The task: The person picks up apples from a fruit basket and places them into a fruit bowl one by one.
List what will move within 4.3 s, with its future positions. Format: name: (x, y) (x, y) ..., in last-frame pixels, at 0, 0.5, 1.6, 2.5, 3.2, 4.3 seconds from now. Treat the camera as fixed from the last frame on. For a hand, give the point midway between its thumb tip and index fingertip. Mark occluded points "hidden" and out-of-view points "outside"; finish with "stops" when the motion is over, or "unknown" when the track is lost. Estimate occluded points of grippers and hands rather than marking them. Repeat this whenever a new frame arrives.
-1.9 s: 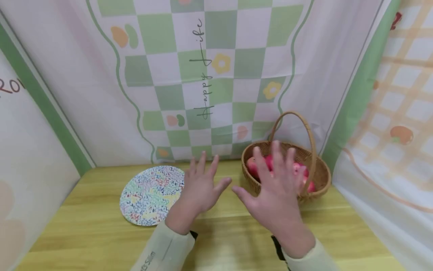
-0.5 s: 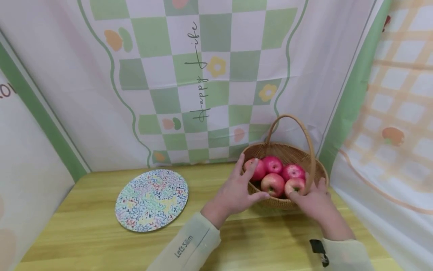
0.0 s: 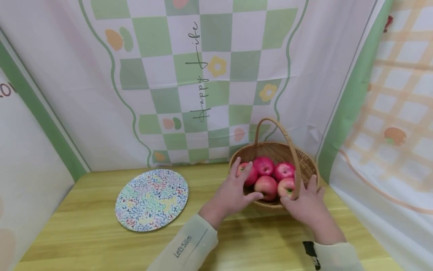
wicker basket with handle: (274, 174) (267, 176) (260, 177) stops
red apple: (247, 173) (247, 173) (239, 189) (242, 187) (241, 185) (196, 180)
left hand: (267, 178) (255, 175) (254, 189) (255, 186) (254, 183) (210, 180)
right hand: (295, 196) (289, 184) stops

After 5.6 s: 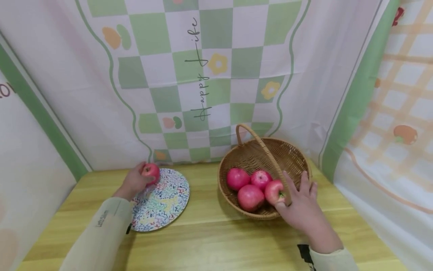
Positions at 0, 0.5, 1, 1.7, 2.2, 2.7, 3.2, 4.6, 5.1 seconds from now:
red-yellow apple: (250, 197) (250, 197) (250, 197) (250, 197) (256, 197) (260, 202) (259, 204) (257, 200) (250, 195)
left hand: (158, 168) (151, 158) (217, 165) (264, 192) (270, 199) (271, 203) (271, 203) (270, 196) (261, 187)

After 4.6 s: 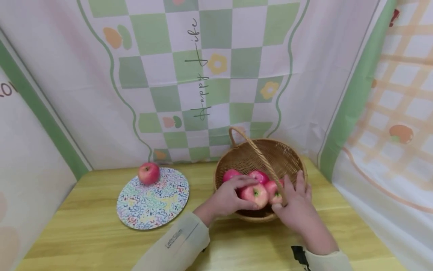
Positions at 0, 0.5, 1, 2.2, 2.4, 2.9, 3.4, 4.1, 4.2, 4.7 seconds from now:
red-yellow apple: (254, 196) (248, 191) (217, 200) (131, 198) (129, 196) (125, 194) stops
left hand: (268, 194) (259, 186) (229, 195) (143, 191) (140, 190) (133, 186) (133, 184) (171, 171) (191, 177) (249, 193)

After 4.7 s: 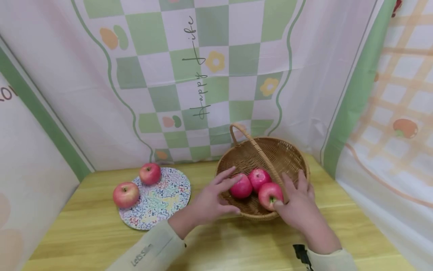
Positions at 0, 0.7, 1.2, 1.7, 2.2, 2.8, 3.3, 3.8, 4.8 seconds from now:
red-yellow apple: (271, 196) (266, 198) (266, 200) (265, 202) (264, 204) (262, 199) (256, 192) (248, 190) (176, 194)
left hand: (250, 192) (274, 193) (279, 198) (279, 199) (280, 204) (277, 194) (271, 188) (262, 186) (188, 187)

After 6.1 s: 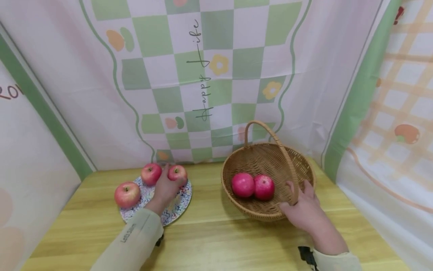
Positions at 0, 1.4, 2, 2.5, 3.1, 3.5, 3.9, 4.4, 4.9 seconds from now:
red apple: (243, 185) (243, 185) (241, 188) (240, 188) (242, 191) (241, 194) (241, 195) (242, 195) (243, 191)
left hand: (184, 171) (239, 170) (256, 181) (254, 182) (258, 189) (257, 192) (258, 195) (259, 198) (258, 190)

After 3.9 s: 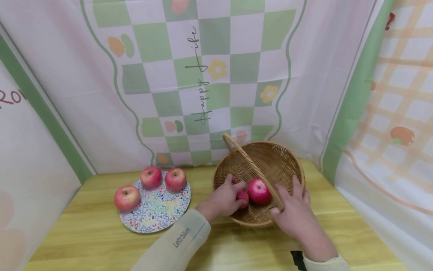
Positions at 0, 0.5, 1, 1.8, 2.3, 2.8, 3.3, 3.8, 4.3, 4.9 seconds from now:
red apple: (239, 196) (240, 196) (241, 193) (245, 203) (222, 218) (180, 224) (153, 223) (148, 216) stops
left hand: (256, 196) (257, 200) (256, 191) (256, 191) (232, 209) (191, 218) (164, 215) (156, 210) (154, 209) (151, 204)

